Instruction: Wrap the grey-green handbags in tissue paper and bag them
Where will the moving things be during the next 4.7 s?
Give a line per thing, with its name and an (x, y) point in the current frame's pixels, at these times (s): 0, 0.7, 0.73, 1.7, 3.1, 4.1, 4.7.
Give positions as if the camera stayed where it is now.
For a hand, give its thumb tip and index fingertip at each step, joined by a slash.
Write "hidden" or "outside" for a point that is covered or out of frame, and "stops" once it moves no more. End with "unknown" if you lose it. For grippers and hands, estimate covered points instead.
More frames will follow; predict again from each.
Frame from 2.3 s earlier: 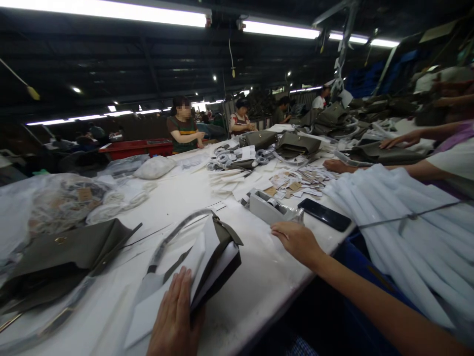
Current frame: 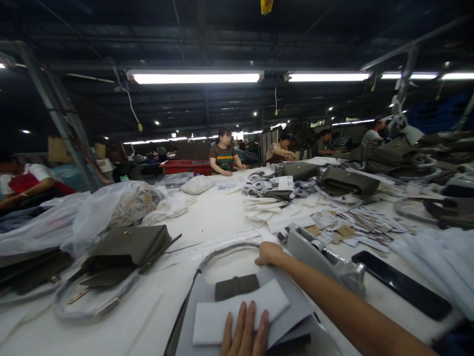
long translucent tissue strip: (270, 277) (268, 273) (268, 273) (294, 346) (302, 352) outside outside
left hand: (260, 332)/(266, 312) (261, 343)/(267, 313) (261, 343)/(267, 313) (253, 337)/(271, 308) (273, 355)/(284, 327) (280, 343)/(284, 317) (281, 344)/(283, 314)
right hand: (256, 256)/(259, 251) (256, 253)/(260, 256) (256, 253)/(259, 255) (305, 333)/(283, 329) (270, 298)/(261, 291) (287, 340)/(271, 297) outside

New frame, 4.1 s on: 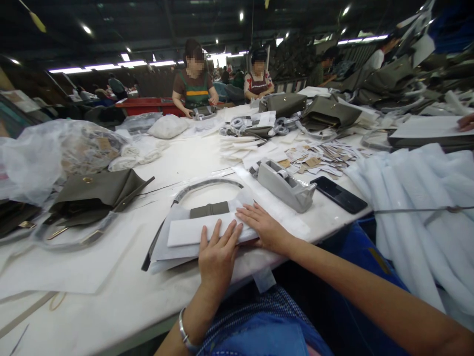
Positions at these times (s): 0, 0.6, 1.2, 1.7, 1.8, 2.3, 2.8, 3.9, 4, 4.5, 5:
long translucent tissue strip: (259, 261) (260, 270) (262, 285) (255, 274) (252, 255) (244, 227) (247, 224) (246, 218) (245, 218) stops
piece of clear tape: hidden hidden hidden hidden hidden hidden hidden hidden (310, 172) (316, 195) (292, 206)
left hand: (237, 241)/(241, 226) (237, 241)/(241, 224) (236, 240)/(241, 225) (236, 241)/(241, 226) (236, 241)/(241, 227) (232, 239)/(236, 227) (230, 237)/(240, 221) (226, 241)/(238, 222) stops
right hand: (245, 239)/(234, 215) (272, 269)/(254, 266) (274, 291)/(257, 289) (272, 270)/(250, 272) (263, 244)/(242, 245) (234, 216)/(236, 215) (234, 206)/(233, 203) unknown

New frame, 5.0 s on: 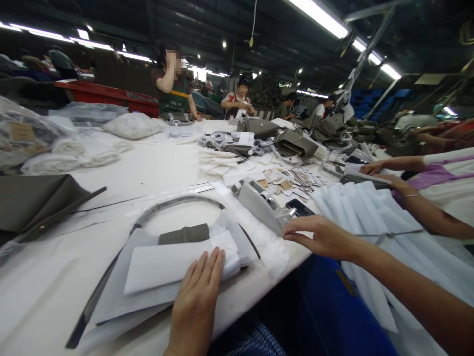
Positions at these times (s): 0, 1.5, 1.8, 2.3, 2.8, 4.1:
grey-green handbag with white padding: (180, 264) (178, 264) (181, 263) (182, 261) (183, 260) (179, 250)
long translucent tissue strip: (227, 247) (224, 250) (226, 250) (223, 246) (222, 242) (216, 232)
piece of clear tape: (283, 235) (214, 235) (215, 235) (213, 232) hidden hidden
right hand: (289, 239)/(283, 241) (214, 236)/(213, 225) (212, 237)/(208, 224) (210, 228)/(210, 228) (229, 276)/(210, 250) (203, 291)/(207, 276)

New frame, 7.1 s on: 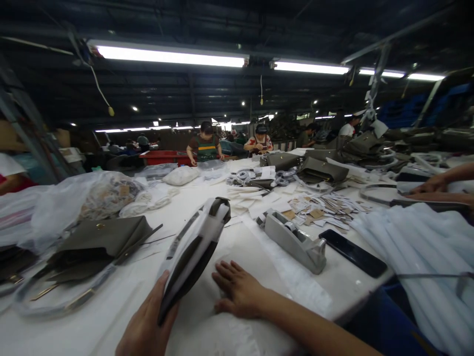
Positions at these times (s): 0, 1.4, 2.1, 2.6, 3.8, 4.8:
grey-green handbag with white padding: (194, 257) (242, 297) (241, 299) (239, 299) (245, 295) (248, 282)
long translucent tissue strip: (210, 220) (289, 310) (287, 307) (285, 306) (278, 282) (278, 271)
long translucent tissue strip: (236, 292) (217, 266) (203, 267) (199, 260) outside outside
left hand: (168, 296)/(163, 275) (220, 340)/(236, 325) (218, 336)/(235, 323) (218, 337)/(234, 322) (202, 339)/(219, 312) (205, 330)/(225, 300)
right hand: (214, 314)/(212, 274) (216, 246)/(223, 246) (205, 245)/(209, 242) (207, 248)/(207, 249) outside outside

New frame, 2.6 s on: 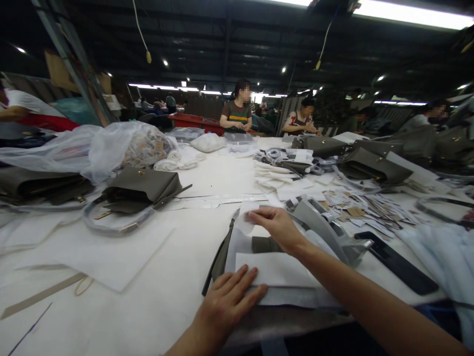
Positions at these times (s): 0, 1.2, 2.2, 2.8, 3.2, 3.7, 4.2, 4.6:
grey-green handbag with white padding: (272, 270) (278, 268) (281, 258) (271, 258) (272, 258) (277, 258) stops
long translucent tissue strip: (326, 293) (319, 268) (317, 258) (312, 255) stops
long translucent tissue strip: (244, 225) (247, 309) (251, 337) (248, 313) (249, 316) (252, 322) stops
left hand: (249, 295)/(265, 287) (233, 290)/(251, 275) (235, 284)/(256, 267) (238, 284)/(255, 268) (241, 286)/(255, 269) (244, 285)/(255, 268) (241, 284)/(254, 268) (237, 284)/(253, 268)
right hand: (248, 217)/(244, 217) (273, 350)/(259, 332) outside (246, 238)/(250, 245) (251, 252)/(245, 251) (256, 308)/(249, 286) (261, 303)/(254, 306) (265, 313)/(256, 320)

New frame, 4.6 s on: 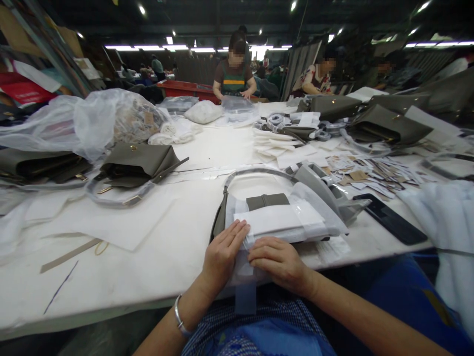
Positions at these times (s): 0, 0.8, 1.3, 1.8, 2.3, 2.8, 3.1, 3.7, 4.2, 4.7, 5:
long translucent tissue strip: (245, 270) (245, 273) (245, 282) (246, 291) (241, 229) (244, 227) stops
piece of clear tape: hidden hidden hidden hidden hidden hidden hidden (337, 183) (358, 180) (368, 211) (372, 218)
right hand: (258, 262)/(250, 267) (261, 278)/(252, 274) (252, 289)/(241, 283) (258, 306)/(240, 303) (247, 220)/(244, 221) (244, 215)/(249, 215) (244, 206)/(246, 200) (335, 182)/(343, 191) (366, 174)/(365, 181) (374, 215)/(370, 220) (375, 221)/(372, 225)

